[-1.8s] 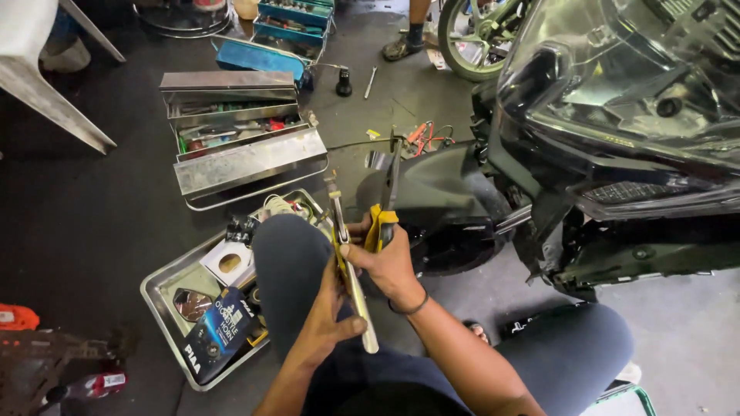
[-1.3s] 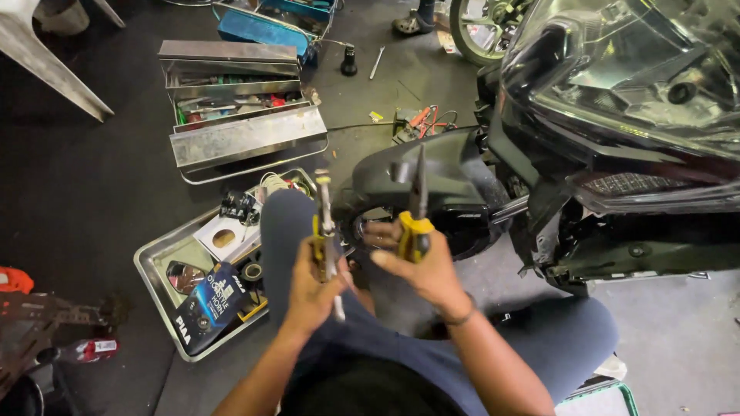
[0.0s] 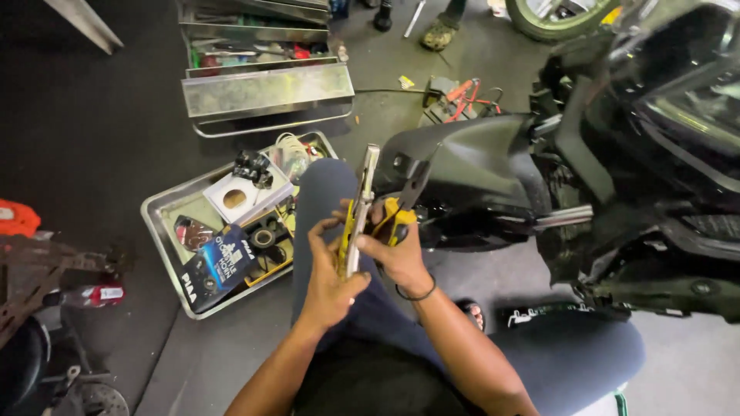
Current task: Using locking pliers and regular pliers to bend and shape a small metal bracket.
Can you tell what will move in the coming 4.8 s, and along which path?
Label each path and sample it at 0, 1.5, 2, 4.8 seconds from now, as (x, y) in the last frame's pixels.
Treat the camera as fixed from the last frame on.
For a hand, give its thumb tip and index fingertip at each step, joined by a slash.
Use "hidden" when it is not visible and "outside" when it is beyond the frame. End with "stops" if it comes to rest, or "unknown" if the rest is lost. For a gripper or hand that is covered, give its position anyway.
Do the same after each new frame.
silver locking pliers with yellow handle: (357, 214) (340, 208) (357, 199) (339, 218)
yellow and black needle-nose pliers: (401, 210) (387, 213) (406, 208) (373, 235)
small black metal bracket: (404, 165) (380, 177) (406, 164) (384, 188)
left hand: (367, 275)/(337, 226) (322, 271)/(307, 264) (327, 267)/(326, 260) (352, 267)/(335, 256)
right hand: (353, 239)/(372, 224) (342, 230)/(354, 228) (359, 220)/(371, 220) (352, 253)/(350, 231)

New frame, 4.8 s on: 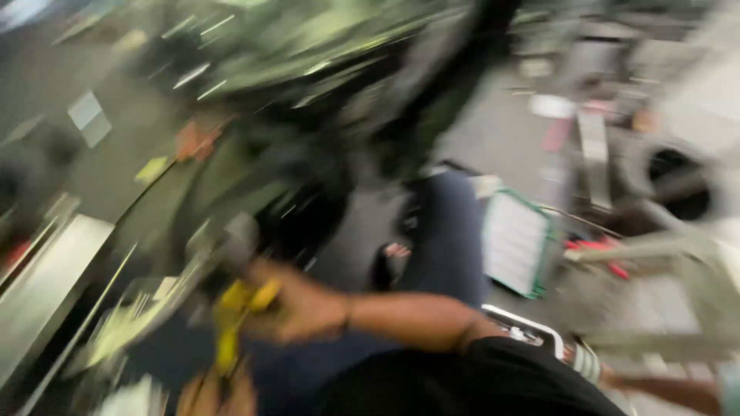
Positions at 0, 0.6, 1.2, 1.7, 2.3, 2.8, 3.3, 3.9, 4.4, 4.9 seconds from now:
silver locking pliers with yellow handle: (214, 295) (289, 227) (290, 274) (236, 263) (198, 237) (210, 229) (201, 242) (177, 249) (224, 300) (196, 313)
yellow and black needle-nose pliers: (254, 289) (340, 239) (330, 313) (336, 332) (353, 301) (345, 296) (326, 283) (323, 276) (291, 250) (254, 248)
small black metal bracket: (235, 240) (336, 194) hidden hidden (306, 289) (292, 285) (271, 279) (265, 278) (254, 248) (239, 206)
left hand: (263, 323)/(240, 326) (270, 295)/(286, 266) (227, 281)/(258, 260) (194, 247)/(198, 236) (210, 219)/(147, 191) (237, 207)/(129, 190) (209, 220)/(146, 208) (170, 222)/(119, 216) outside/(83, 393) (264, 386)/outside
right hand: (242, 322)/(227, 302) (301, 251)/(314, 253) (309, 312)/(299, 299) (321, 335)/(315, 319) (365, 331)/(362, 331) (355, 318)/(355, 315) (335, 298)/(345, 296) (339, 294)/(340, 290) (284, 282)/(285, 285) (219, 288)/(226, 265)

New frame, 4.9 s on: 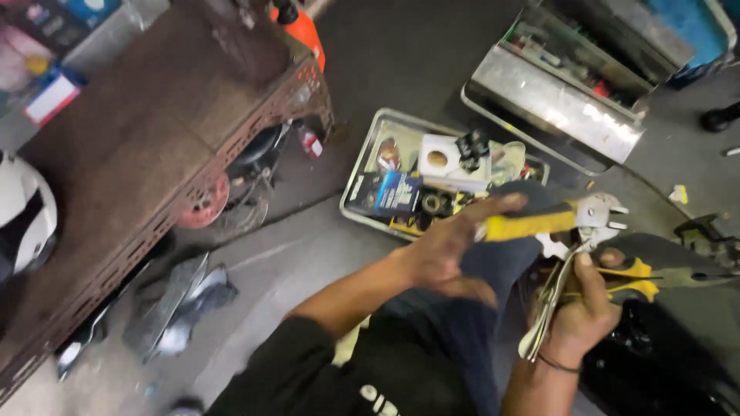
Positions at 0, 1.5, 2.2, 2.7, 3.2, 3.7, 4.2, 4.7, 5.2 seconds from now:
silver locking pliers with yellow handle: (567, 237) (569, 247) (558, 266) (542, 275) (540, 276) (526, 301) (526, 302) (522, 297) (530, 305)
yellow and black needle-nose pliers: (638, 280) (639, 296) (615, 305) (597, 313) (591, 302) (581, 288) (577, 291) (569, 293) (574, 299)
small black metal bracket: (708, 266) (724, 269) (679, 272) (638, 270) (611, 252) (583, 240) (587, 245) (579, 244) (589, 261)
left hand: (498, 306)/(495, 212) (469, 208)/(461, 223) (523, 356)/(528, 237) (519, 370)/(530, 246) (533, 366)/(535, 259) (518, 350)/(535, 293) (516, 353)/(529, 304) (513, 347)/(524, 306) (525, 354)/(535, 298)
right hand: (578, 248)/(598, 249) (576, 259)/(602, 268) (560, 281)/(581, 285) (545, 291)/(564, 296) (553, 288)/(559, 293) (557, 290)/(566, 291) (551, 299)/(561, 291) stops

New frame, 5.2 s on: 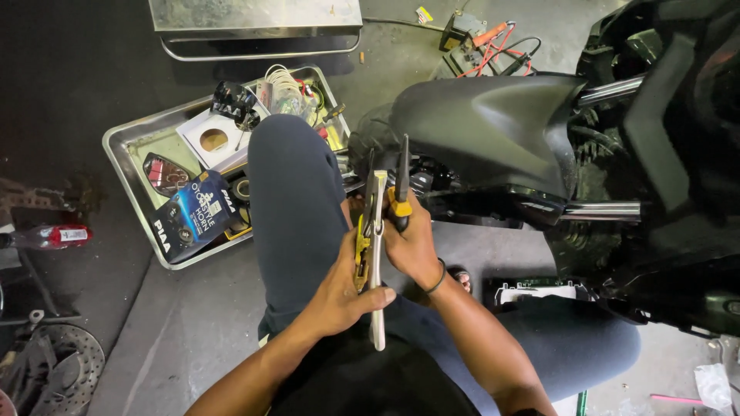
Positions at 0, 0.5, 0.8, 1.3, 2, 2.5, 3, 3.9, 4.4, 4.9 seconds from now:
silver locking pliers with yellow handle: (372, 243) (373, 243) (370, 239) (369, 236) (370, 243) (349, 238) (342, 236) (357, 251) (360, 254) (356, 247)
yellow and black needle-nose pliers: (400, 203) (397, 206) (395, 208) (394, 211) (397, 223) (373, 221) (366, 224) (380, 236) (386, 238) (400, 234)
small black metal bracket: (385, 164) (381, 165) (378, 165) (377, 165) (387, 169) (357, 168) (351, 170) (372, 190) (379, 191) (397, 183)
left hand: (396, 292)/(375, 228) (398, 292)/(377, 225) (398, 286)/(374, 223) (393, 277)/(371, 222) (382, 276)/(353, 206) (362, 280)/(331, 216) (355, 278)/(328, 220) (372, 292)/(328, 219) (335, 298)/(335, 257) (312, 293)/(325, 290)
right hand: (384, 219)/(382, 208) (380, 219)/(379, 209) (378, 219)/(376, 207) (378, 226)/(377, 211) (368, 264)/(365, 214) (340, 260)/(349, 220) (338, 263)/(341, 242) (342, 281)/(344, 218) (349, 278)/(356, 240) (358, 280)/(356, 242)

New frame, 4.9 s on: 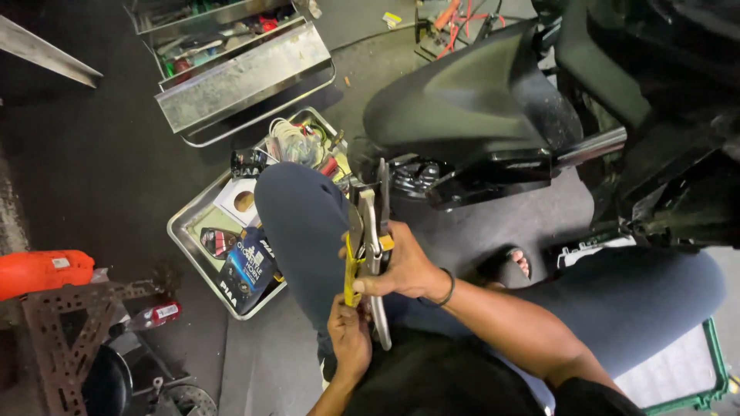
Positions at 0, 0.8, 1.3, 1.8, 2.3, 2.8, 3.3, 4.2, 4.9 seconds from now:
silver locking pliers with yellow handle: (364, 254) (344, 247) (361, 217) (332, 215) (373, 231) (382, 227) (382, 231) (388, 258) (352, 318)
yellow and black needle-nose pliers: (385, 231) (369, 230) (379, 213) (374, 213) (393, 216) (400, 210) (398, 213) (399, 238) (347, 285)
small black metal bracket: (367, 186) (367, 171) (368, 162) (360, 163) (378, 165) (385, 162) (383, 164) (376, 201) (309, 272)
left hand: (344, 308)/(360, 302) (341, 294)/(348, 287) unknown
right hand: (354, 284)/(349, 250) (335, 272)/(338, 244) (351, 257)/(351, 227) (348, 254)/(356, 229) (355, 254)/(361, 229) (367, 249)/(368, 230) (361, 251)/(366, 232) (380, 276)/(377, 255) (342, 296)/(353, 285)

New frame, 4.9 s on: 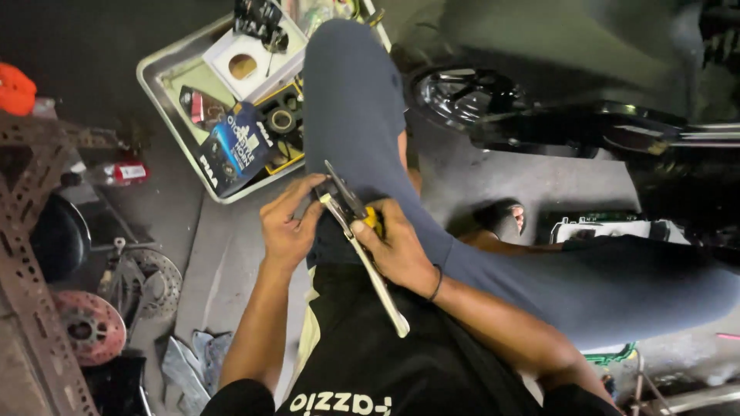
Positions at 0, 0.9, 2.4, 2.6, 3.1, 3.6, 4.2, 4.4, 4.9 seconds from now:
silver locking pliers with yellow handle: (360, 248) (347, 257) (347, 265) (347, 264) (340, 263) (338, 262) (332, 255) (343, 236) (374, 209)
yellow and black needle-nose pliers: (363, 213) (347, 210) stops
small black metal bracket: (325, 187) (309, 199) (302, 216) (304, 216) (304, 218) (304, 218) (300, 215) (319, 189) (364, 133)
left hand: (324, 197)/(323, 178) (310, 207)/(299, 193) (291, 236)/(279, 223) (294, 236)/(284, 222) (295, 232)/(289, 221) (296, 232)/(290, 220) (295, 231)/(285, 217) (300, 238)/(288, 207) (364, 274)/(374, 273)
right hand: (356, 224)/(367, 212) (369, 238)/(366, 194) (357, 303)/(337, 251) (354, 296)/(335, 247) (348, 292)/(335, 251) (348, 288)/(335, 254) (326, 276)/(331, 254) (328, 257)/(336, 241) (342, 221)/(333, 224)

